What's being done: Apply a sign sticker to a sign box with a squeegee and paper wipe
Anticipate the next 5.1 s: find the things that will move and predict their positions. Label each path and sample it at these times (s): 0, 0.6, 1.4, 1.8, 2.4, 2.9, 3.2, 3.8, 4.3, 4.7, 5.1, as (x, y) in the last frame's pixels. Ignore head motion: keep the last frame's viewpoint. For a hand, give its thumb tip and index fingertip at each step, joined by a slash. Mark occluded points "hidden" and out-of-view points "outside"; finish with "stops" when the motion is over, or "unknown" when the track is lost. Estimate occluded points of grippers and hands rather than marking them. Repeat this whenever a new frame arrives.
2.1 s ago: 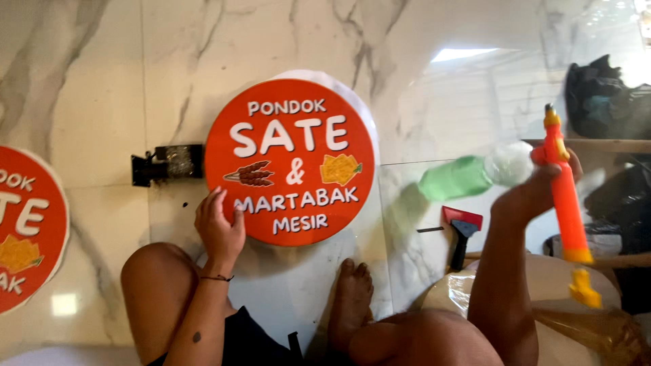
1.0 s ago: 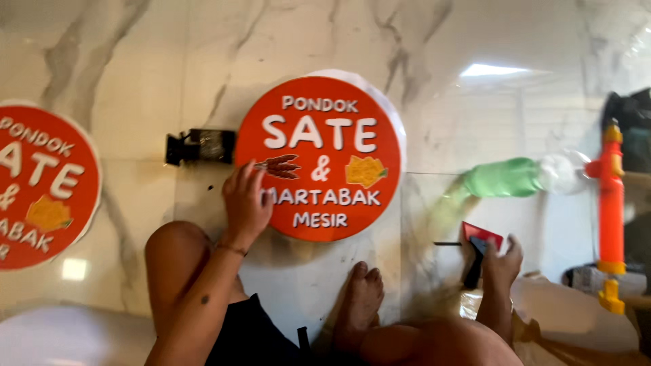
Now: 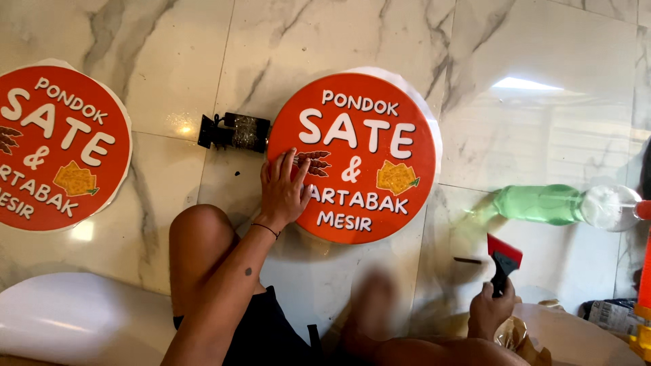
red squeegee with black handle: (503, 262) (348, 183) (395, 191) (434, 199) (379, 183) (377, 175) (428, 181) (447, 179) (357, 170) (455, 178) (426, 156)
right hand: (487, 283)/(497, 272) (373, 189)/(354, 180) (428, 200)/(406, 192) (467, 213)/(446, 201) (404, 191)/(394, 177) (393, 179)/(385, 176) (445, 190)/(437, 184) (463, 190)/(456, 182) (371, 176)/(370, 172) (469, 186)/(463, 179) (445, 164)/(438, 153)

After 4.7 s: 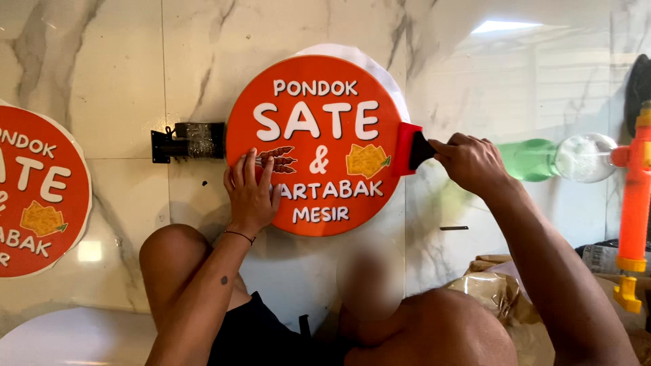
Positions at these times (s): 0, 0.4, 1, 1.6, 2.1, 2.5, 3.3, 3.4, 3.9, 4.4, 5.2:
red squeegee with black handle: (419, 149) (382, 134) (346, 130) (445, 96) (311, 150) (402, 87) (324, 147) (351, 125) (442, 68) (311, 147) (338, 102)
right hand: (434, 155)/(429, 148) (403, 138)/(394, 128) (359, 134)/(350, 125) (454, 110)/(450, 101) (322, 149)/(317, 142) (416, 87)/(414, 86) (334, 147)/(331, 143) (359, 128)/(354, 125) (448, 76)/(452, 80) (311, 146)/(323, 139) (346, 92)/(361, 99)

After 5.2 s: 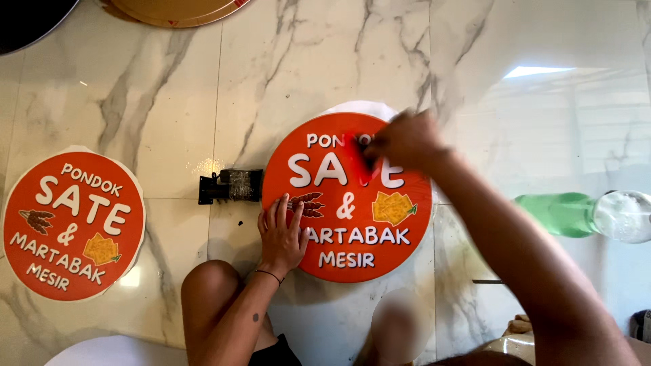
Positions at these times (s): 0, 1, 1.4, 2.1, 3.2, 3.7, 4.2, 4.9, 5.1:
red squeegee with black handle: (364, 155) (377, 146) (332, 176) (372, 121) (321, 164) (389, 123) (343, 158) (365, 106) (376, 93)
right hand: (372, 147)/(386, 152) (381, 144)/(399, 145) (333, 179)/(348, 169) (370, 126)/(399, 131) (324, 158)/(343, 159) (392, 122)/(402, 124) (350, 149)/(367, 148) (359, 106)/(389, 116) (364, 87)/(401, 105)

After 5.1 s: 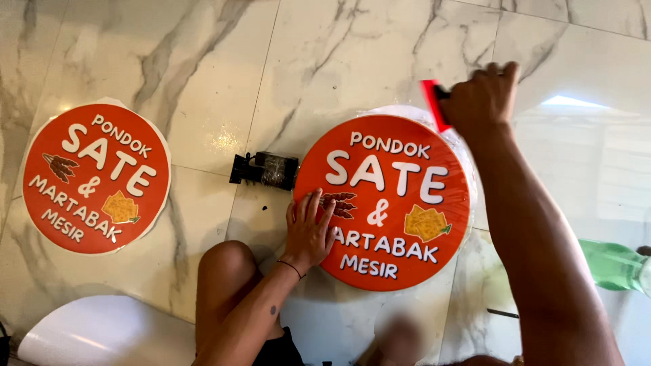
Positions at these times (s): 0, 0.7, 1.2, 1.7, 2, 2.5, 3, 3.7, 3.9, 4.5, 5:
red squeegee with black handle: (440, 103) (367, 136) (372, 119) (329, 159) (389, 93) (328, 160) (435, 137) (510, 249) (488, 225) (343, 144) (319, 211)
left hand: (334, 227)/(333, 201) (333, 227)/(333, 202) (334, 227)/(333, 201) (334, 227)/(334, 201) (332, 229)/(333, 202) (334, 226)/(334, 201) (334, 225)/(333, 200) (334, 225)/(335, 200) (334, 224)/(334, 199) (264, 184)/(265, 173) (256, 167)/(260, 155)
right hand: (429, 94)/(465, 121) (363, 137)/(372, 132) (375, 116)/(389, 117) (330, 154)/(336, 146) (390, 90)/(402, 87) (330, 161)/(340, 155) (439, 138)/(443, 144) (519, 253)/(529, 266) (497, 248)/(497, 234) (345, 170)/(348, 146) (326, 245)/(323, 217)

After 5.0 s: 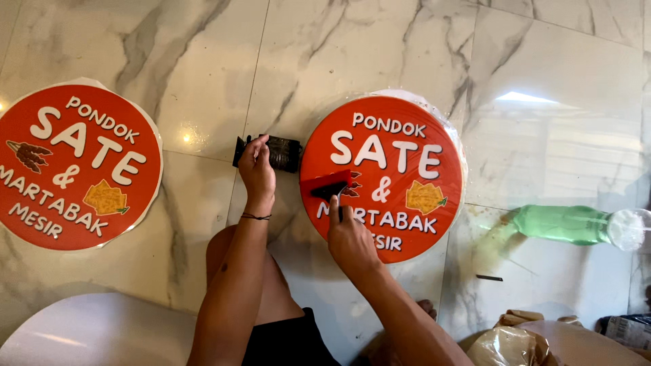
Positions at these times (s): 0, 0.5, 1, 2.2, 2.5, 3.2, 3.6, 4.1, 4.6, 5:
red squeegee with black handle: (331, 189) (334, 142) (340, 170) (334, 227) (345, 246) (366, 150) (352, 157) (361, 234) (387, 238) (338, 225)
left hand: (264, 147)/(267, 135) (264, 144)/(277, 129) (252, 142)/(282, 126) (324, 162)/(327, 151) (325, 163)/(327, 152) (289, 147)/(308, 135) (297, 150)/(316, 137) (317, 157)/(324, 138) (319, 159)/(326, 139) (329, 170)/(340, 149)
right hand: (339, 222)/(335, 195) (339, 175)/(339, 150) (344, 199)/(343, 171) (341, 264)/(340, 235) (354, 286)/(353, 255) (369, 173)/(369, 149) (357, 185)/(353, 164) (364, 272)/(367, 244) (390, 271)/(388, 245) (348, 256)/(346, 233)

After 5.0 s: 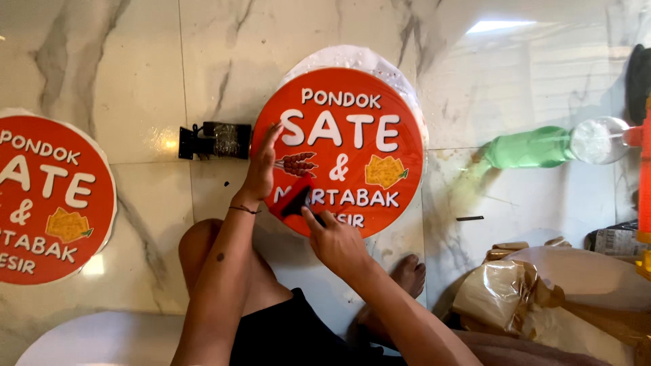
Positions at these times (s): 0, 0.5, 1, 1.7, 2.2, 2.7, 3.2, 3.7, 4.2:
red squeegee with black handle: (296, 202) (352, 243) (290, 208) (396, 224) (342, 236) (436, 216) (381, 215) (430, 190) (430, 212)
left hand: (267, 149)/(281, 124) (280, 156)/(289, 133) (253, 147)/(279, 121) (271, 153)/(287, 131) (273, 152)/(287, 130) (275, 153)/(288, 131) (277, 152)/(290, 131) (273, 150)/(287, 130) (272, 151)/(285, 129)
right hand: (312, 231)/(306, 208) (378, 274)/(362, 252) (317, 231)/(302, 214) (423, 253)/(403, 229) (374, 253)/(353, 238) (463, 239)/(439, 220) (413, 231)/(391, 217) (460, 215)/(440, 198) (459, 234)/(438, 216)

